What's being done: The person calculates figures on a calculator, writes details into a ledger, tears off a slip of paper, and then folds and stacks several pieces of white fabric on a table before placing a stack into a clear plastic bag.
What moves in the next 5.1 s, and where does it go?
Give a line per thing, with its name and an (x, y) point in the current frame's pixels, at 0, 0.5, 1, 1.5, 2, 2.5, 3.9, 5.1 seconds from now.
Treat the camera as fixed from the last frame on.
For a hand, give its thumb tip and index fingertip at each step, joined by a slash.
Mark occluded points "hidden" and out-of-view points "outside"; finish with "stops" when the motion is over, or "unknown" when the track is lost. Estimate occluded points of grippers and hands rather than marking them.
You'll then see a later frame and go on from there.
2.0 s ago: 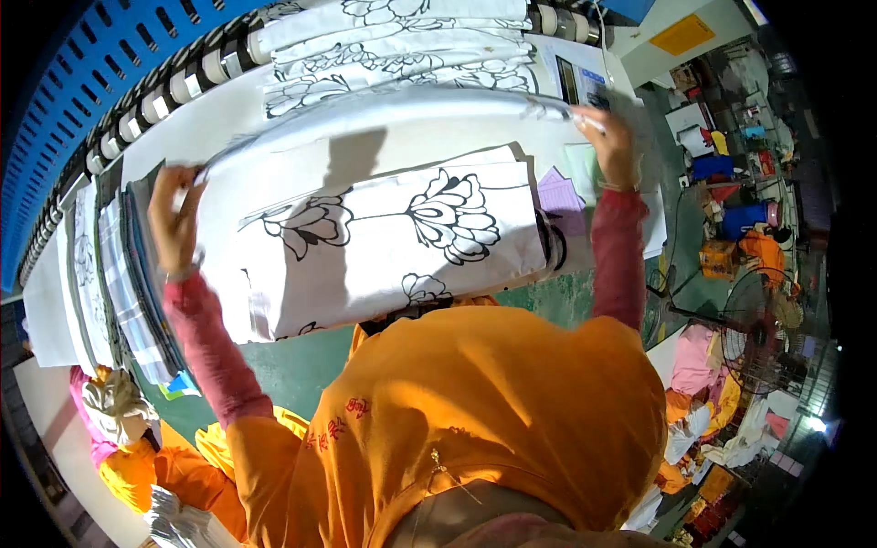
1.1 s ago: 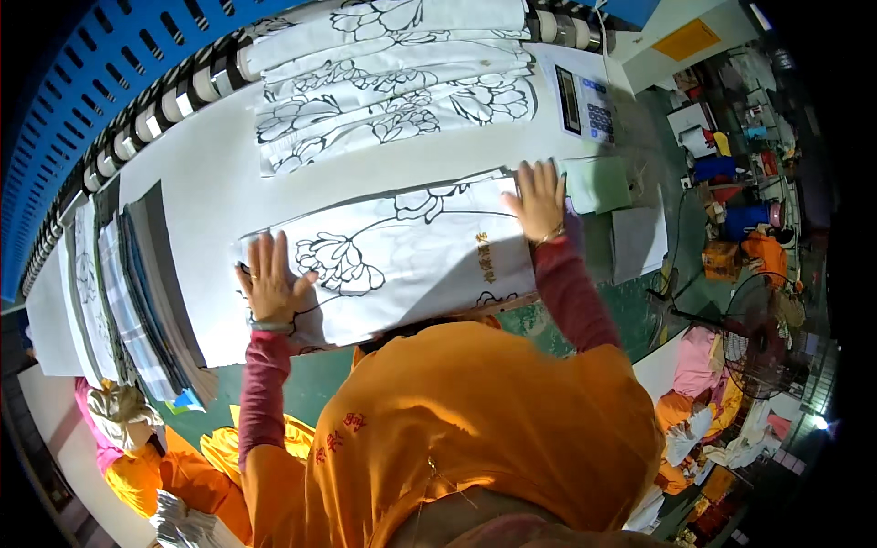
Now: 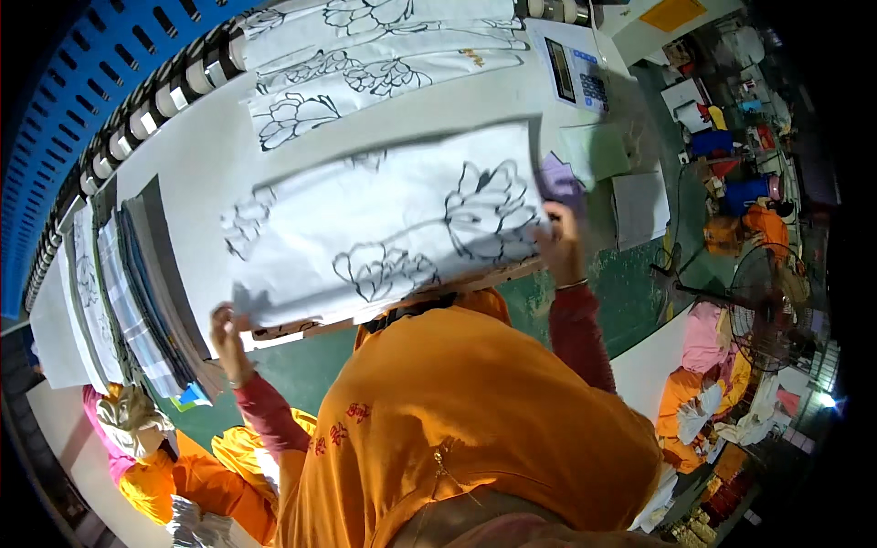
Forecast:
white floral pillowcase with gold lettering: (384, 88) (384, 88) (390, 94) (346, 145) (383, 248) (389, 234) hidden hidden
left hand: (231, 317)/(230, 310) (294, 242)/(263, 216) (261, 149)/(257, 162) (161, 154)/(167, 153) (242, 325)/(236, 323) (290, 246)/(262, 222) (222, 220)/(208, 207) (237, 316)/(221, 307)
right hand: (539, 225)/(548, 205) (479, 198)/(490, 155) (516, 73)/(526, 80) (530, 90)/(517, 82) (524, 244)/(542, 245) (487, 184)/(499, 143) (530, 145)/(534, 140) (532, 228)/(546, 230)

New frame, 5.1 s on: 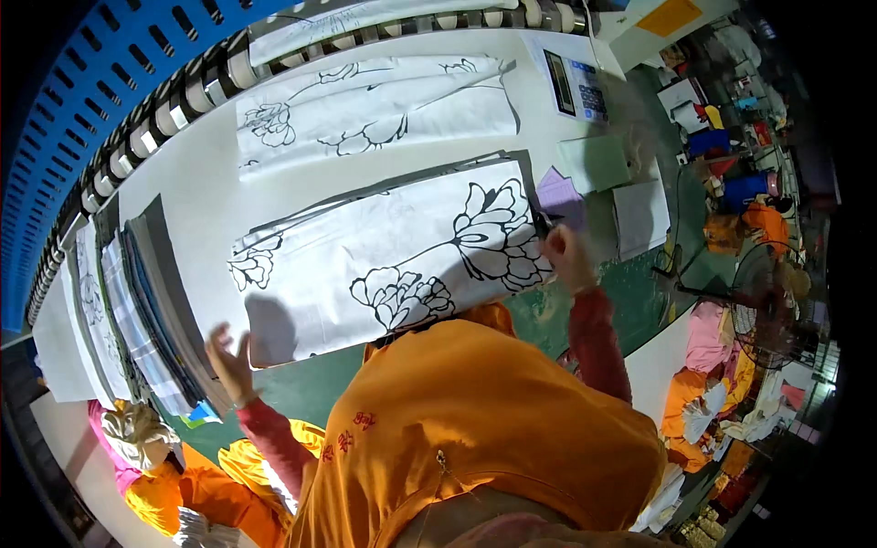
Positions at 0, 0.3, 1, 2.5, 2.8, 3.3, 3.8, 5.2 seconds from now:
white floral pillowcase: (375, 115) (368, 108) (396, 237) (389, 251) (389, 251) (389, 251) hidden hidden
white pillowcase with blue print: (377, 16) (377, 16) (377, 16) (387, 125) (377, 139) (386, 215) (378, 245) (378, 245)
left hand: (244, 334)/(227, 324) (233, 195)/(224, 187) (220, 344)/(217, 323) (259, 192)/(262, 191) (192, 194)/(199, 181) (211, 341)/(211, 332) (255, 166)/(245, 152) (242, 71)/(237, 70)
right hand: (537, 243)/(550, 244) (503, 125)/(510, 125) (558, 237)/(565, 245) (512, 107)/(514, 105) (556, 78)/(554, 68) (551, 217)/(547, 206) (529, 108)/(534, 105) (512, 17)/(519, 14)

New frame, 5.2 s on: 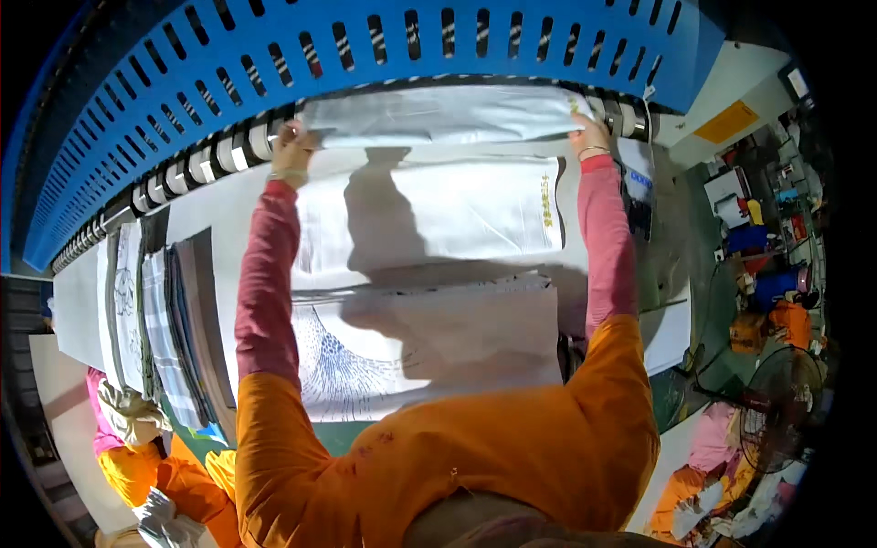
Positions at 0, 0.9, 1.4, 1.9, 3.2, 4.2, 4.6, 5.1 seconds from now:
white pillowcase with blue print: (428, 345) (428, 345) (428, 345) (428, 345) (428, 345) (428, 345) (405, 324) (333, 320)
white pillowcase with gold lettering: (428, 212) (382, 227) (116, 334) (130, 369) hidden hidden hidden hidden
white pillowcase with gold lettering: (441, 116) (376, 214) (104, 336) (124, 367) (170, 346) stops
stack of white floral pillowcases: (428, 353) (428, 353) (428, 353) (428, 353) (428, 353) (428, 353) (408, 337) (336, 336)
left hand: (306, 130)/(300, 128) (261, 252)/(273, 251) (117, 422)/(112, 415) (165, 462)/(153, 454) (490, 397)/(504, 362) (456, 382)/(438, 342) (297, 368)/(298, 366) (270, 407)/(279, 397)
right hand: (573, 114)/(580, 109) (528, 155)/(520, 149) (109, 202)/(112, 189) (101, 235)/(99, 222) (740, 137)/(769, 129) (615, 239)/(601, 224) (537, 340)/(534, 318) (444, 256)/(450, 228)

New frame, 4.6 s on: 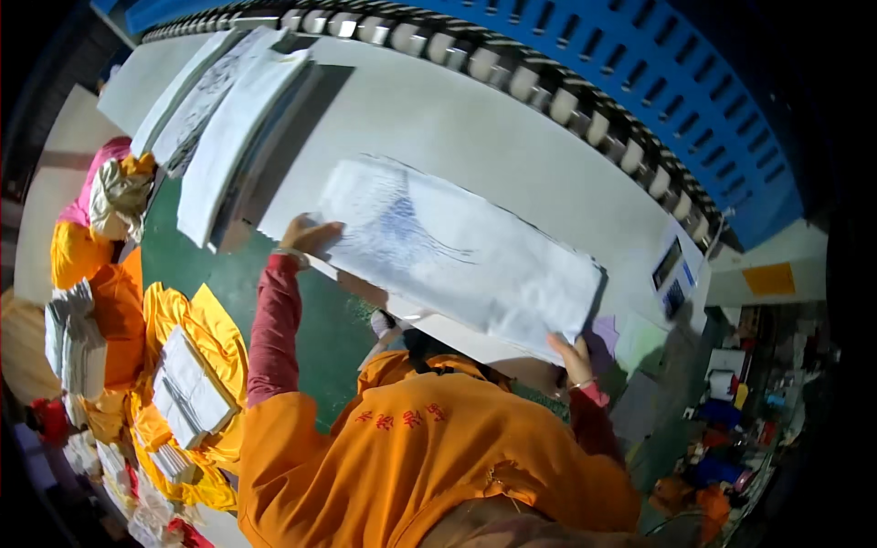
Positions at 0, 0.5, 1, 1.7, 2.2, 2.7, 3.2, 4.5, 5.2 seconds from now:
white pillowcase with blue print: (452, 258) (396, 212) (384, 200) (192, 83) (203, 100) stops
white pillowcase with gold lettering: (236, 137) (236, 137) (236, 137) (236, 137) (242, 130) (269, 133) (285, 113) (299, 93) (293, 94)
stack of white floral pillowcases: (449, 267) (394, 224) (384, 212) (204, 92) (219, 114) stops
stack of plaid and mixed pillowcases: (258, 153) (258, 153) (258, 153) (258, 153) (256, 146) (285, 154) (305, 146) (299, 134) (295, 135)
left hand: (342, 223)/(335, 227) (282, 244)/(295, 243) (281, 250)/(292, 248) (153, 183)/(146, 178) (206, 247)/(216, 246) (201, 221)/(228, 219) (237, 186)/(270, 183) (267, 170)/(272, 167) (268, 161)/(271, 158)
right hand: (553, 338)/(556, 323) (528, 221)/(541, 208) (522, 191)/(521, 188) (270, 5)/(280, 3) (313, 86)/(333, 82) (413, 113)/(422, 114) (318, 182)/(306, 157) (302, 137)/(295, 131) (302, 136)/(296, 137)

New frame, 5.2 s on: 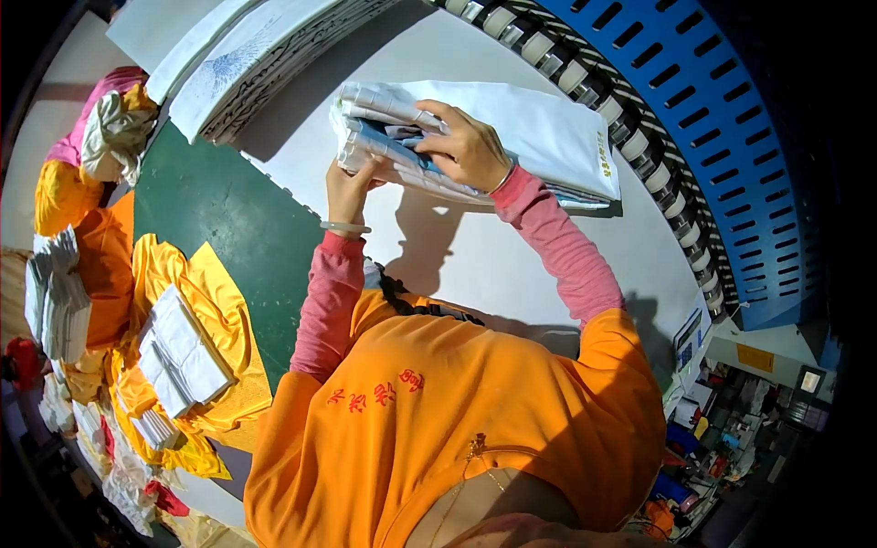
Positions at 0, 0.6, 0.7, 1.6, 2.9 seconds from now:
stack of plaid and mixed pillowcases: (473, 167) (473, 157) (472, 156) (468, 151) (469, 147)
left hand: (377, 159)/(376, 153) (387, 152)/(353, 131) (389, 150)/(355, 129) (394, 137)/(366, 119) (382, 133)/(371, 114)

